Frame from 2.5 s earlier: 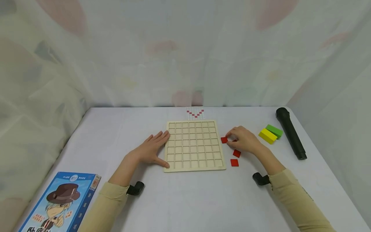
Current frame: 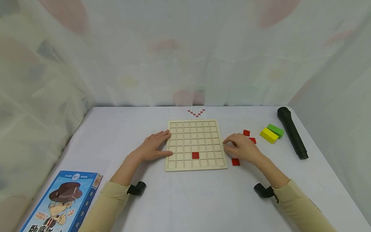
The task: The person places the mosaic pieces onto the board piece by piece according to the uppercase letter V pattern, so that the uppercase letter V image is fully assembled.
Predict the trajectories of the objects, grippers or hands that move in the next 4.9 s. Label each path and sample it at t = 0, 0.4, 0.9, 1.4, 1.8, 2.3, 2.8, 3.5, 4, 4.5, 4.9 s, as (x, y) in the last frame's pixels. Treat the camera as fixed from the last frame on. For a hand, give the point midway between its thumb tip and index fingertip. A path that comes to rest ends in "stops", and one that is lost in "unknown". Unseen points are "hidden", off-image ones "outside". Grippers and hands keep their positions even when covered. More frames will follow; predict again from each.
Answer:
red square mosaic tile: (236, 143) (236, 143) (235, 143) (230, 142) (214, 143) (196, 146) (187, 149) stops
right hand: (220, 147) (235, 146) (235, 144) (228, 144) (212, 144) (194, 148) (186, 150) (195, 146) (225, 147) (236, 155) (236, 155)

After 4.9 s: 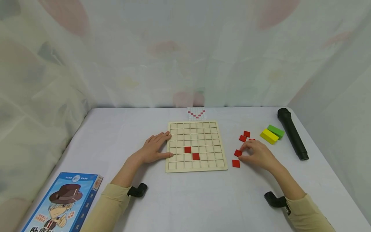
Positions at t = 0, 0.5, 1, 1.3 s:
red square mosaic tile: (238, 153) (229, 149) (210, 145) (199, 145)
right hand: (237, 156) (227, 151) (208, 147) (196, 146)

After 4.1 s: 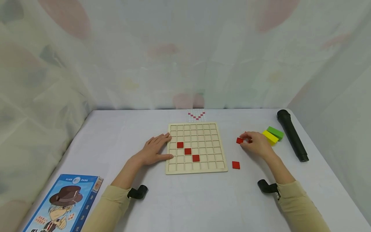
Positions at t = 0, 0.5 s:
red square mosaic tile: (239, 140) (229, 139)
right hand: (238, 141) (227, 140)

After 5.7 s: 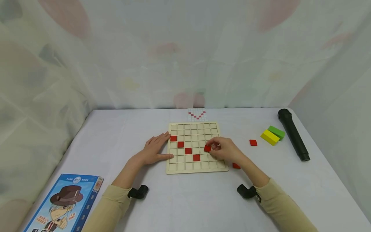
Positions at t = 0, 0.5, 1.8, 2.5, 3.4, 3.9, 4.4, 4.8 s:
red square mosaic tile: (236, 166) hidden (236, 164) (236, 162) (220, 149) (212, 143) stops
right hand: (205, 150) (200, 151) (232, 164) (232, 164) (216, 150) (208, 145) (206, 144) (214, 142)

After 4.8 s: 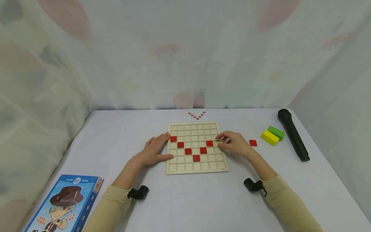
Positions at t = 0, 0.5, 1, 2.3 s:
red square mosaic tile: (253, 143) (253, 143) (250, 142) (230, 139)
right hand: (214, 143) (236, 142) (245, 144) (227, 140)

